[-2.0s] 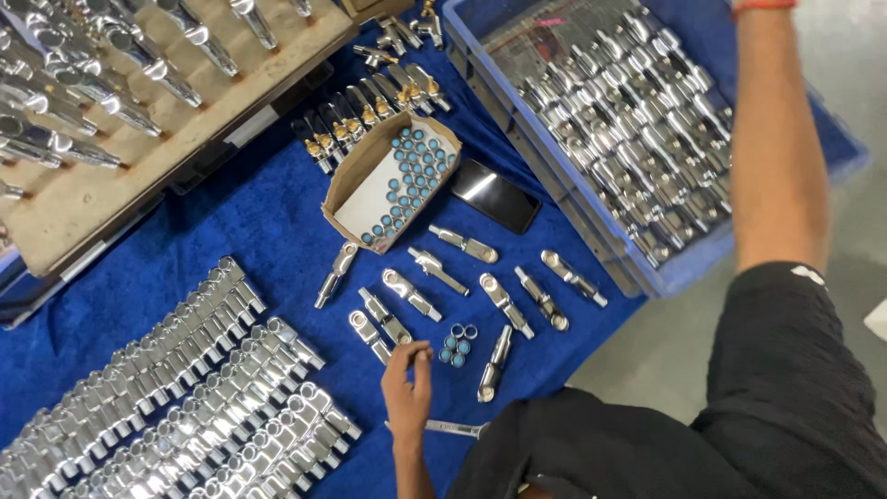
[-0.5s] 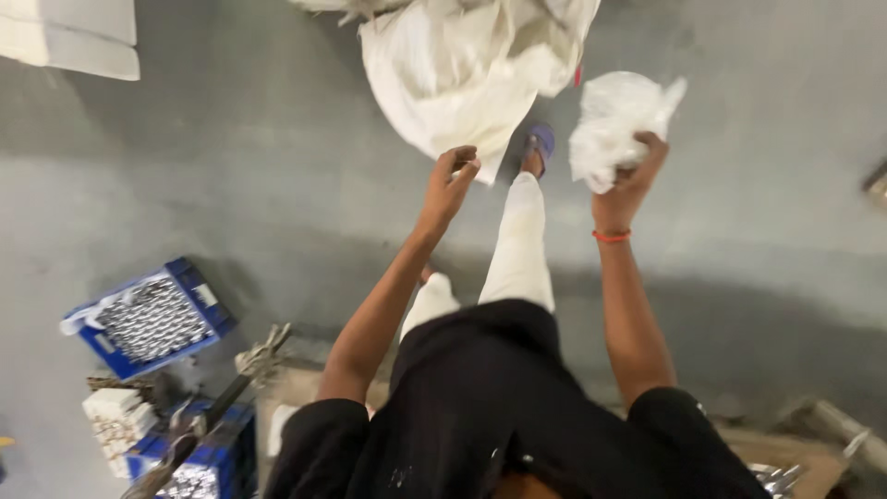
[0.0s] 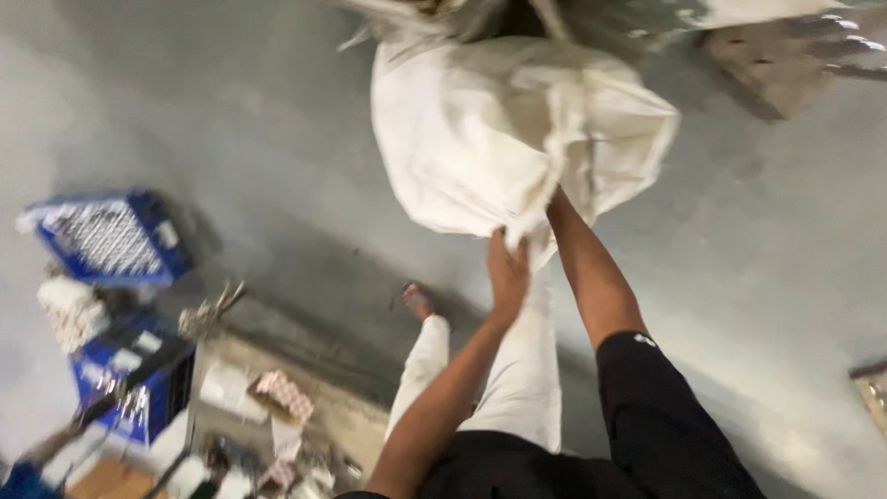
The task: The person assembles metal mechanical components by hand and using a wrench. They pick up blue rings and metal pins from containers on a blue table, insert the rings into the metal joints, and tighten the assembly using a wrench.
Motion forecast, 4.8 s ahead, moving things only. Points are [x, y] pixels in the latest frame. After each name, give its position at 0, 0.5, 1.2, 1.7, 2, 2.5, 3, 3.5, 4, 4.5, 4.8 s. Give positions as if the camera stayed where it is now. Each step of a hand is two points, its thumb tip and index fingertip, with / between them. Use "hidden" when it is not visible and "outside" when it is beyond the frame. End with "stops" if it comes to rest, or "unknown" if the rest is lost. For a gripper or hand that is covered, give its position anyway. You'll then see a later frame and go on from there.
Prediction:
large white sack: [513, 139] [694, 201] hidden hidden hidden hidden hidden hidden hidden hidden hidden
black smartphone: [40, 176] [40, 176] [40, 176] [46, 132] [49, 112] [99, 102] [125, 101] stops
cardboard box of blue rings: [105, 181] [105, 181] [105, 181] [105, 181] [105, 181] [105, 181] [105, 181] [86, 194] [33, 229] stops
chrome metal joint: [120, 282] [120, 282] [120, 282] [120, 282] [120, 282] [120, 282] [120, 282] [120, 282] [148, 294] [255, 356] [250, 334]
left hand: [524, 236]/[502, 224] [535, 297]/[540, 282] [453, 267]/[451, 263] [344, 331]/[337, 334] [333, 321]/[320, 329] [329, 306]/[337, 302] [316, 312]/[325, 307] [390, 359]/[390, 356] [321, 394]/[331, 386] [252, 354]/[269, 329] [232, 324]/[242, 312]
right hand: [691, 146]/[722, 127] [684, 215]/[706, 205] [165, 69]/[157, 67] [183, 136]/[138, 85] [165, 123]/[127, 66] [166, 124]/[119, 70] [139, 138]/[100, 126] [141, 211]/[140, 207] [151, 299]/[144, 313] [246, 346]/[229, 379] [203, 271]/[191, 274]

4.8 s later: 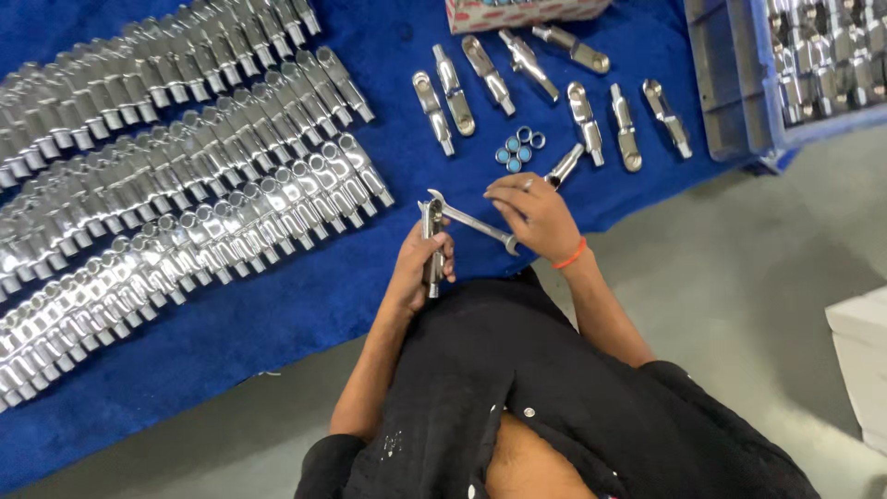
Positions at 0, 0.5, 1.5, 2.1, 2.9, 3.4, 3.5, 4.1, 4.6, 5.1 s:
chrome metal joint: [432, 248] [474, 235] [485, 212] [453, 218] [480, 232] [502, 233] [508, 233] [512, 233] [488, 233] [485, 201]
small metal ring with blue insert: hidden hidden hidden [491, 161] [487, 195] [508, 197] [513, 197] [510, 195] [486, 196] [473, 215]
left hand: [441, 236]/[446, 223] [480, 220]/[478, 208] [497, 196]/[492, 181] [480, 206]/[461, 191] [465, 218]/[482, 196] [494, 220]/[493, 185] [499, 221]/[498, 186] [505, 220]/[496, 187] [477, 223]/[472, 191] [474, 222]/[473, 178]
right hand: [495, 205]/[489, 195] outside outside [500, 167]/[493, 144] [494, 204]/[492, 185] [511, 206]/[513, 195] [514, 206]/[518, 190] [513, 202]/[512, 183] [490, 207]/[488, 189] [485, 180]/[482, 200]

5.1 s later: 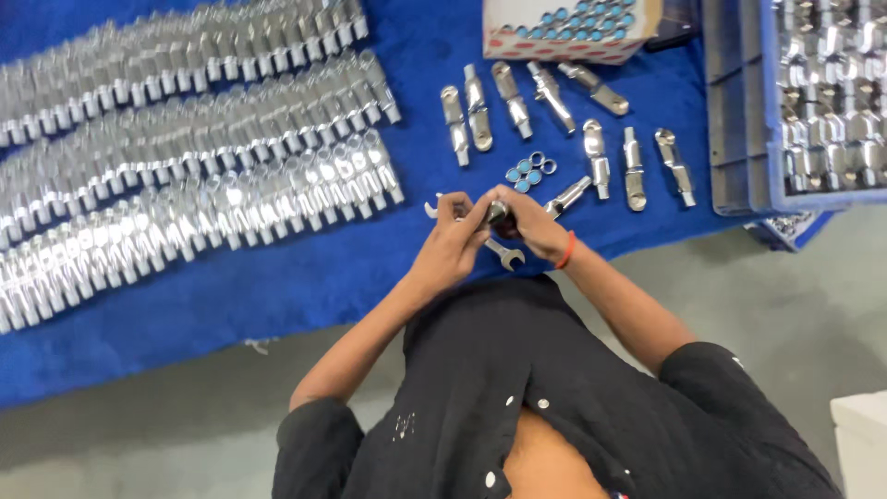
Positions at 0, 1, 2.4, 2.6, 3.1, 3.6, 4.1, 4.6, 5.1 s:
chrome metal joint: [498, 216] [445, 254] [454, 241] [446, 238] [424, 206] [459, 214] [453, 203] [452, 208] [467, 212]
steel open-ended wrench: [480, 236] [480, 236] [537, 188] [533, 181] [508, 204] [555, 155] [484, 231] [552, 163] [565, 167]
small metal ring with blue insert: [483, 227] [455, 253] [479, 241] [474, 232] [435, 188] [479, 211] [468, 194] [472, 202] [490, 210]
left hand: [484, 234]/[492, 191] [432, 271]/[458, 238] [453, 249]/[459, 228] [466, 260]/[456, 226] [453, 210]/[427, 181] [477, 234]/[456, 212] [465, 203]/[450, 183] [481, 222]/[456, 201] [486, 230]/[462, 215]
right hand: [501, 196]/[495, 215] [448, 236]/[453, 256] [507, 233]/[511, 217] [506, 220]/[505, 208] [492, 204]/[489, 210] [512, 202]/[528, 184] [480, 207]/[470, 222] [514, 194]/[523, 180] [522, 199]/[533, 195]

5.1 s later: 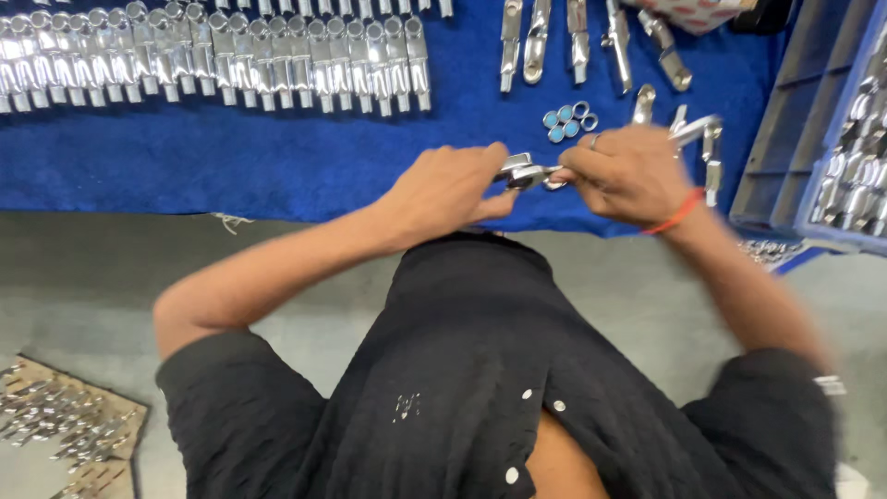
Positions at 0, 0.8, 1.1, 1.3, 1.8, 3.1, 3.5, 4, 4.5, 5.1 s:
chrome metal joint: [502, 171] [501, 154] [512, 159] [501, 160] [432, 121] outside stops
chrome metal joint: [510, 44] [510, 44] [510, 44] [510, 44] [510, 44] [510, 44] [537, 18] [482, 120] [453, 211] [431, 198]
steel open-ended wrench: [621, 152] [629, 128] [642, 116] [605, 141] [487, 164] [493, 157] stops
small metal ring with blue insert: [524, 176] [519, 158] [529, 160] [522, 163] [436, 115] hidden hidden hidden hidden hidden
left hand: [513, 196]/[491, 171] [520, 183]/[488, 156] [519, 185]/[494, 158] [511, 183]/[489, 160] [438, 129]/[431, 105] [437, 166]/[442, 151] [449, 177]/[457, 162] [433, 147]/[448, 125] [429, 183]/[444, 185] [433, 177]/[442, 168]
right hand: [559, 174]/[572, 173] [560, 158]/[591, 148] [561, 157]/[596, 150] [549, 158]/[564, 156] [483, 150]/[475, 168] [463, 41]/[478, 5] [507, 49]/[530, 11] [470, 159]/[471, 119] outside outside

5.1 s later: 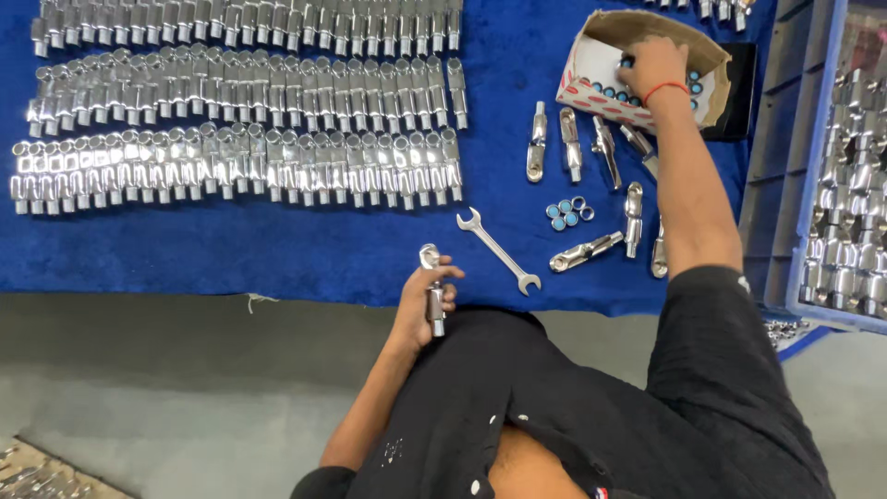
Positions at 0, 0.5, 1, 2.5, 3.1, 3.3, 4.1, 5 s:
chrome metal joint: [434, 290] [465, 282] [487, 299] [505, 298] [476, 303] [476, 299] [496, 293] [492, 270]
left hand: [439, 269]/[447, 260] [498, 279]/[493, 261] [486, 280]/[502, 262] [501, 295]/[495, 253] [488, 288]/[498, 259] [490, 289]/[495, 255] [494, 276]/[506, 259] [473, 279]/[468, 245]
right hand: [615, 73]/[625, 54] [502, 287]/[501, 264] [504, 286]/[508, 266] [512, 277]/[522, 256] [503, 277]/[519, 259] [501, 277]/[514, 255] [524, 257]/[516, 244] [489, 260]/[486, 273]

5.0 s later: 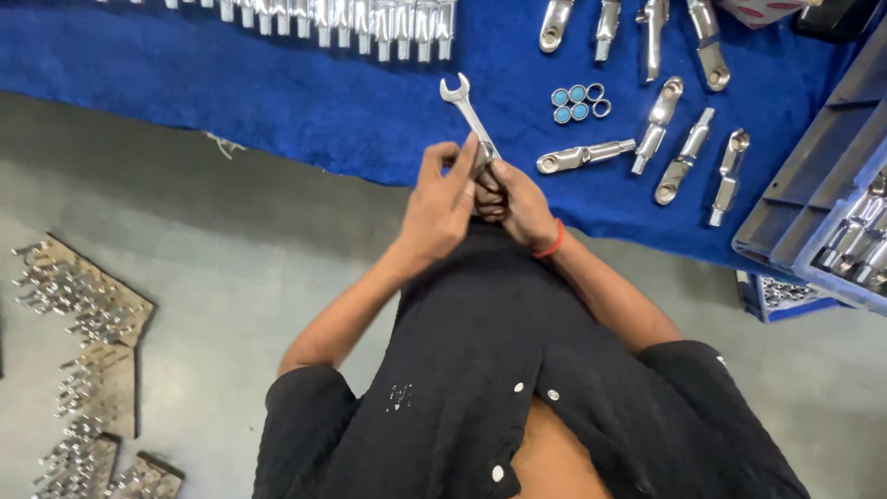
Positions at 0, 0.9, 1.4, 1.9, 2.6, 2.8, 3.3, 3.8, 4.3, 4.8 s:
chrome metal joint: [484, 173] [477, 146] [431, 168] [454, 153] [471, 171] [472, 172] [455, 128] [493, 153] [494, 148] [484, 154]
steel open-ended wrench: [477, 129] [477, 129] [479, 130] [492, 177] [539, 155] [526, 152] [519, 170] [583, 132] [582, 103] [559, 94]
small metal ring with blue insert: hidden hidden [442, 132] [471, 149] [483, 169] [486, 168] [467, 112] [508, 162] [509, 154] [497, 158]
left hand: [465, 182]/[466, 138] [473, 171]/[468, 114] [433, 152]/[448, 122] [444, 177]/[467, 125] [484, 187]/[489, 145] [491, 187]/[490, 144] [489, 152]/[471, 88] [495, 181]/[494, 142] [498, 173]/[481, 146] [493, 181]/[474, 153]
right hand: [492, 162]/[486, 178] [506, 114]/[509, 104] [498, 135]/[511, 111] [514, 186]/[509, 186] [514, 185]/[535, 181] [508, 181]/[522, 182] [513, 167]/[512, 176] [543, 164]/[588, 161] [532, 154]/[571, 143] [519, 156]/[559, 140]

